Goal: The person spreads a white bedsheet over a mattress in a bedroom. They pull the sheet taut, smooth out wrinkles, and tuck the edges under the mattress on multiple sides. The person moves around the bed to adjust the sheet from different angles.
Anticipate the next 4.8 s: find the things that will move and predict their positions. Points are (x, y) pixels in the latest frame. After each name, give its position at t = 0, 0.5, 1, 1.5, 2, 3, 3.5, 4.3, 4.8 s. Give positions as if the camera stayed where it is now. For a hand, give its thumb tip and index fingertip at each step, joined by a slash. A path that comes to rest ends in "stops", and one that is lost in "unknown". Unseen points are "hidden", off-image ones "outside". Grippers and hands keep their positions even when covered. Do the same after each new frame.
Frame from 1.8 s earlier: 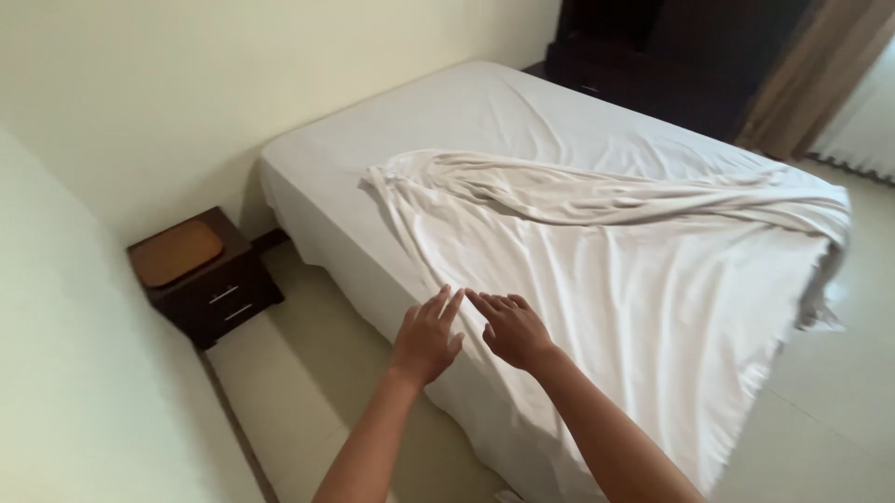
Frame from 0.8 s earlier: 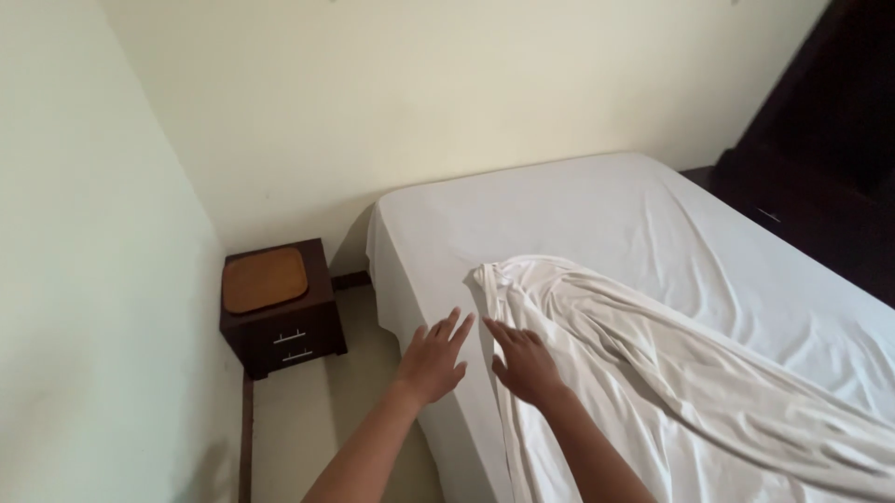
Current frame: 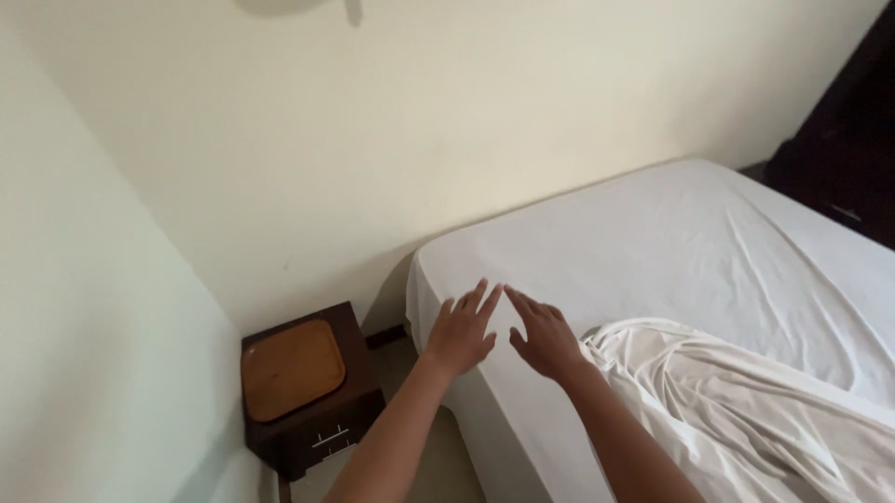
white flat bedsheet: (727, 426) (727, 426) (727, 426) (727, 426) (727, 426) (730, 416) (716, 424) (751, 426) (752, 421)
left hand: (492, 336)/(498, 284) (555, 236)/(572, 190) (639, 246)/(669, 210) (655, 296)/(695, 272) (558, 371)/(592, 368) (561, 313)/(564, 312) (558, 349)/(576, 350) (558, 336)/(573, 335) (570, 323)/(584, 321)
right hand: (512, 334)/(509, 287) (566, 230)/(572, 195) (654, 249)/(673, 217) (661, 302)/(695, 284) (576, 382)/(608, 377) (537, 354)/(535, 357) (521, 387)/(523, 385) (548, 357)/(565, 356) (577, 348)/(600, 343)

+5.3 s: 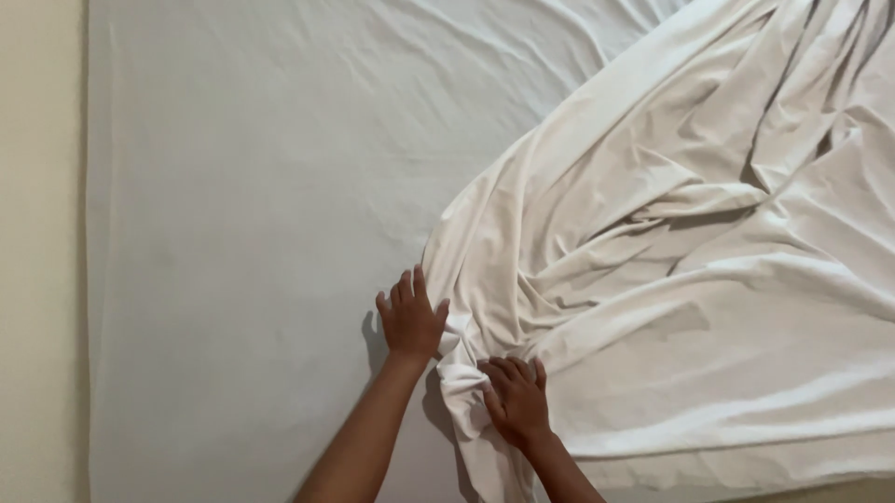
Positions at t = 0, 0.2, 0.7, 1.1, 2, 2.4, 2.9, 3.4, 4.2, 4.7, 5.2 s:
white flat bedsheet: (706, 251) (694, 237) (619, 197) (600, 192) (711, 214) (724, 195) (777, 190) (770, 199) (762, 228) (775, 252) (775, 252)
left hand: (445, 303)/(416, 269) (443, 296)/(427, 283) (327, 149)/(319, 145) (368, 311)/(381, 287) (452, 309)/(465, 286) (501, 274)/(524, 252) (609, 218)/(620, 207) (543, 285)/(554, 272) (488, 376)/(509, 360) (481, 396)/(520, 355) (549, 415)/(597, 371)
right hand: (486, 388)/(485, 366) (476, 362)/(484, 333) (400, 317)/(411, 286) (392, 359)/(412, 312) (592, 324)/(613, 314) (512, 343)/(533, 311) (678, 283)/(681, 279) (589, 305)/(602, 287) (582, 390)/(570, 385) (501, 401)/(522, 365) (565, 411)/(597, 377)

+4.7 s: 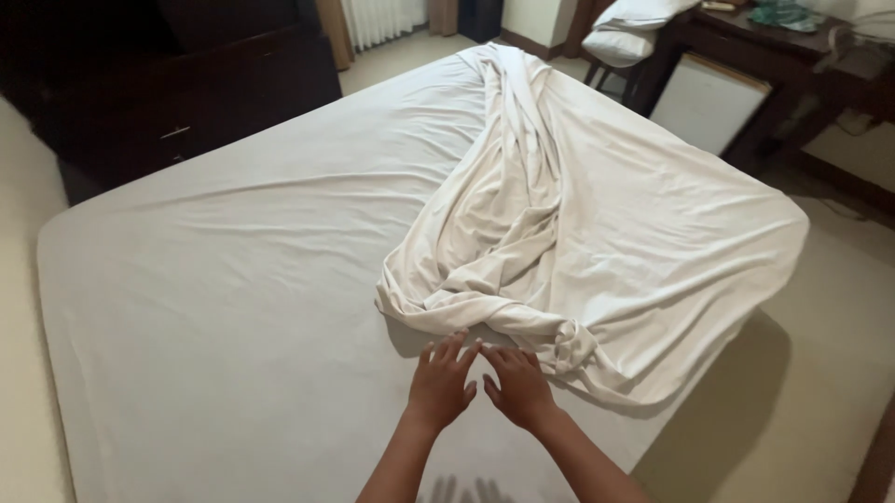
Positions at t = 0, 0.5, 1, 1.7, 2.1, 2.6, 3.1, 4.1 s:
white flat bedsheet: (566, 238) (566, 238) (566, 238) (590, 230) (592, 234) (600, 255) (610, 273) (618, 261)
left hand: (472, 382)/(476, 338) (515, 367)/(517, 321) (577, 398)/(584, 380) (570, 387)/(577, 383) (554, 413)/(557, 411) (557, 455)/(571, 444) (549, 449)/(555, 441) outside/(528, 492)
right hand: (486, 379)/(482, 347) (523, 361)/(524, 329) (607, 411)/(605, 391) (602, 390)/(601, 377) (614, 423)/(627, 418) (611, 454)/(611, 434) outside (567, 496)/(562, 484)

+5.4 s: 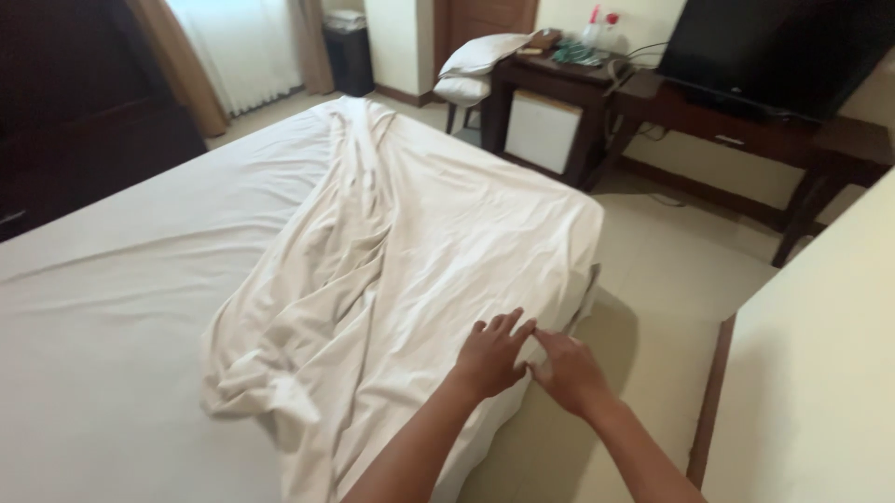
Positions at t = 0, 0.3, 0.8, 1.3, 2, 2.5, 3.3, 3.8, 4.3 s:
left hand: (524, 370)/(530, 320) (600, 301)/(607, 252) (584, 228)/(586, 187) (582, 159)/(584, 125) (639, 113)/(639, 84) (640, 93)/(636, 67) (613, 72)/(598, 45) (575, 50)/(560, 23) (528, 55)/(507, 34)
right hand: (533, 365)/(535, 329) (608, 302)/(613, 266) (594, 229)/(592, 199) (590, 163)/(588, 139) (651, 109)/(645, 88) (649, 89)/(640, 70) (610, 68)/(598, 51) (566, 44)/(556, 28) (519, 49)/(505, 35)

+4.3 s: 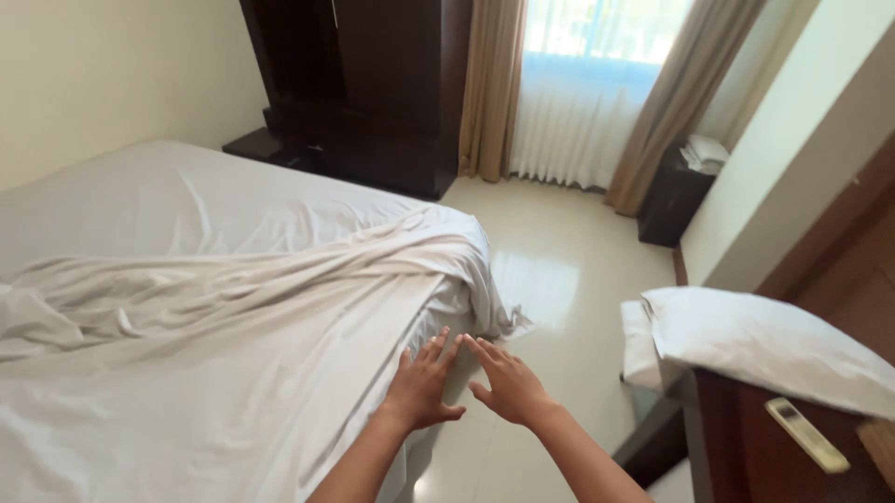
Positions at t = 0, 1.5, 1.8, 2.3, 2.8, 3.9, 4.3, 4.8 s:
white flat bedsheet: (224, 349) (224, 349) (224, 349) (224, 349) (224, 349) (341, 322) (335, 319) (321, 299)
left hand: (460, 414)/(458, 334) (476, 216)/(455, 187) (441, 207)/(418, 182) (440, 214)/(416, 198) (450, 267)/(422, 264) (442, 309)/(431, 307) (441, 315)/(439, 312) (406, 270)/(406, 272)
right hand: (473, 385)/(471, 334) (473, 201)/(454, 178) (444, 202)/(424, 182) (439, 207)/(420, 193) (441, 249)/(419, 247) (459, 287)/(449, 291) (469, 288)/(465, 291) (425, 247)/(425, 248)

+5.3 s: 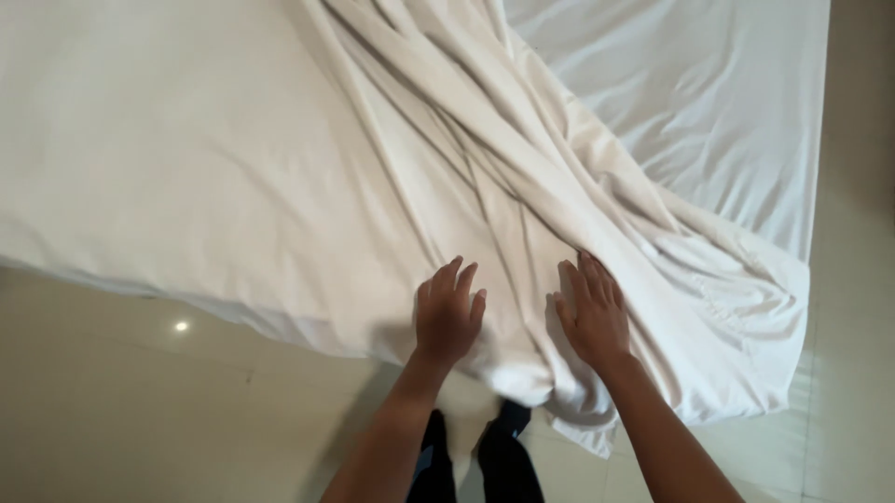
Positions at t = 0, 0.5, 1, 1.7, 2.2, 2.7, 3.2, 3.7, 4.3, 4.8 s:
white flat bedsheet: (406, 182) (439, 178) (414, 169) (465, 201) (514, 222) (539, 212) (531, 201) (532, 155) (524, 163) (505, 137)
left hand: (482, 293)/(472, 265) (502, 281)/(485, 247) (502, 283)/(484, 243) (506, 271)/(488, 241) (602, 286)/(559, 286) (646, 261)/(610, 255) (634, 257)/(597, 248) (635, 242)/(604, 235) (665, 241)/(634, 263) (671, 230)/(639, 250)
right hand: (557, 297)/(568, 263) (563, 289)/(565, 252) (562, 288)/(562, 248) (564, 285)/(566, 247) (616, 266)/(595, 243) (675, 213)/(647, 201) (662, 211)/(633, 196) (672, 199)/(642, 186) (668, 220)/(631, 203) (679, 176)/(642, 186)

